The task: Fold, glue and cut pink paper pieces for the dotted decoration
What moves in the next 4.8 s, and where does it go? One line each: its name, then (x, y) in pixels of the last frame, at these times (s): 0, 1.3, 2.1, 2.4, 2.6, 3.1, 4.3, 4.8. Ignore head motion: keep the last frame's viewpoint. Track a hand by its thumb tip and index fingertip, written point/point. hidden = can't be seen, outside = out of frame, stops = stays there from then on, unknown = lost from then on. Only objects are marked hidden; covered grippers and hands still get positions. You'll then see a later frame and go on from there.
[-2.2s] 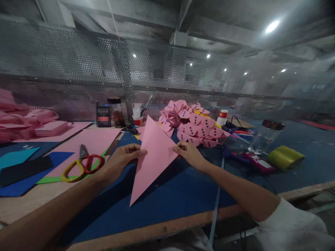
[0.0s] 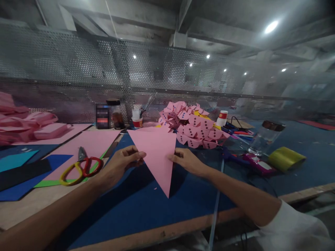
right hand: (166, 157)/(166, 161) (170, 149)/(178, 155) stops

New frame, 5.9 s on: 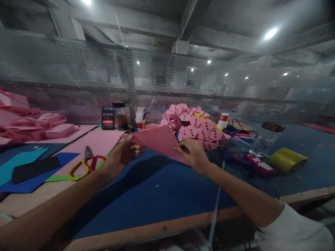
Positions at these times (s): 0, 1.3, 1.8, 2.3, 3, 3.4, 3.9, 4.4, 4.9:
pink folded paper triangle: (161, 142) (156, 155) (155, 154) (155, 154) (164, 146) (165, 147) (166, 148) stops
left hand: (134, 137)/(139, 143) (135, 138)/(143, 146) (135, 139)/(142, 146) (135, 139)/(143, 146) (137, 142)/(143, 147) (141, 145)/(138, 151) (145, 147)/(142, 151) (141, 144)/(138, 149) (140, 143)/(137, 146)
right hand: (174, 148)/(179, 151) (171, 159)/(178, 160) (169, 164)/(178, 163) (171, 161)/(176, 162) (176, 146)/(187, 153) (178, 142)/(189, 150) stops

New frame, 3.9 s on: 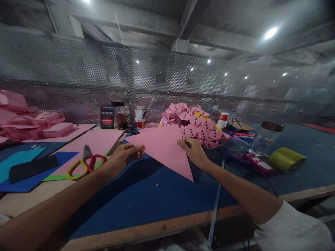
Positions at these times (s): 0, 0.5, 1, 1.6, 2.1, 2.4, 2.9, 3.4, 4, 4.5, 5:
left hand: (144, 146)/(141, 151) (141, 142)/(137, 148) (140, 142)/(137, 145) (140, 141)/(138, 144) (144, 145)/(142, 145) (144, 146)/(141, 146) (141, 143)/(139, 143) (141, 143)/(140, 142) (140, 142)/(136, 145) (140, 142)/(137, 145) (141, 143)/(138, 145)
right hand: (178, 140)/(186, 148) (178, 140)/(188, 148) (178, 140)/(187, 147) (177, 141)/(184, 148) (177, 141)/(185, 149) (177, 142)/(185, 149) (176, 144)/(182, 150) (176, 143)/(185, 150) (176, 143)/(179, 148) (176, 144)/(181, 149) (177, 144)/(181, 149)

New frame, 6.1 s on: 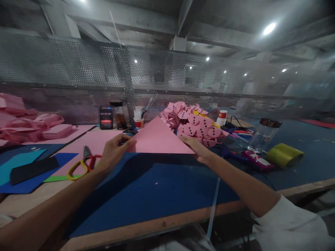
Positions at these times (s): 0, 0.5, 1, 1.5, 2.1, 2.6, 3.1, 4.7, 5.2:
pink folded paper triangle: (157, 139) (155, 137) (152, 135) (151, 134) (151, 135) (151, 135) (153, 138) (151, 157) (152, 156)
left hand: (136, 140)/(133, 142) (134, 138)/(131, 140) (131, 137)/(128, 139) (131, 137)/(128, 139) (132, 136)/(129, 140) (131, 136)/(128, 139) (131, 138)/(129, 139) (141, 153)/(139, 151) unknown
right hand: (177, 136)/(176, 143) (182, 130)/(176, 140) (177, 137)/(178, 143) (177, 137)/(179, 143) (176, 139)/(180, 142) (177, 137)/(180, 143) (175, 138)/(180, 144) (120, 133)/(126, 135) (80, 173)/(90, 166)

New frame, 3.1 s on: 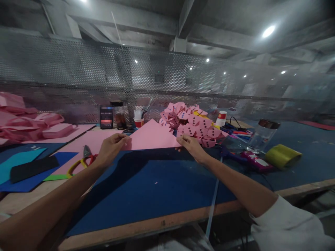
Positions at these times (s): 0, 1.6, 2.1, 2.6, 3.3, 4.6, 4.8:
pink folded paper triangle: (153, 137) (150, 157) stops
red and yellow handled scissors: (87, 161) (87, 161) (81, 163) (79, 139) (170, 143) (163, 143) (169, 151)
left hand: (131, 137)/(129, 139) (140, 153)/(139, 151) unknown
right hand: (175, 138)/(180, 144) (121, 132)/(126, 135) (80, 172)/(90, 165) (76, 148)/(91, 150) (179, 153)/(175, 138) (170, 147)/(167, 148) (169, 145)/(172, 157)

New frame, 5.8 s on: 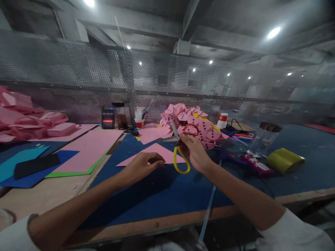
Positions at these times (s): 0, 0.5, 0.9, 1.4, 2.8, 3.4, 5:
pink folded paper triangle: (157, 152) (157, 152) (158, 155) (155, 157) (138, 154) (142, 155) (145, 155)
red and yellow handled scissors: (182, 143) (197, 134) (194, 139) (194, 142) (190, 155) (190, 158) (190, 162)
left hand: (165, 161)/(166, 164) (145, 162)/(142, 154) (142, 161)/(142, 152) (139, 156)/(140, 151) (128, 157)/(126, 157) (129, 158)/(128, 156) (129, 155)/(125, 154)
right hand: (181, 134)/(179, 141) (197, 126)/(196, 133) (192, 133)/(191, 140) (190, 135)/(190, 142) (183, 152)/(192, 156) (183, 156)/(193, 159) (184, 161)/(194, 163)

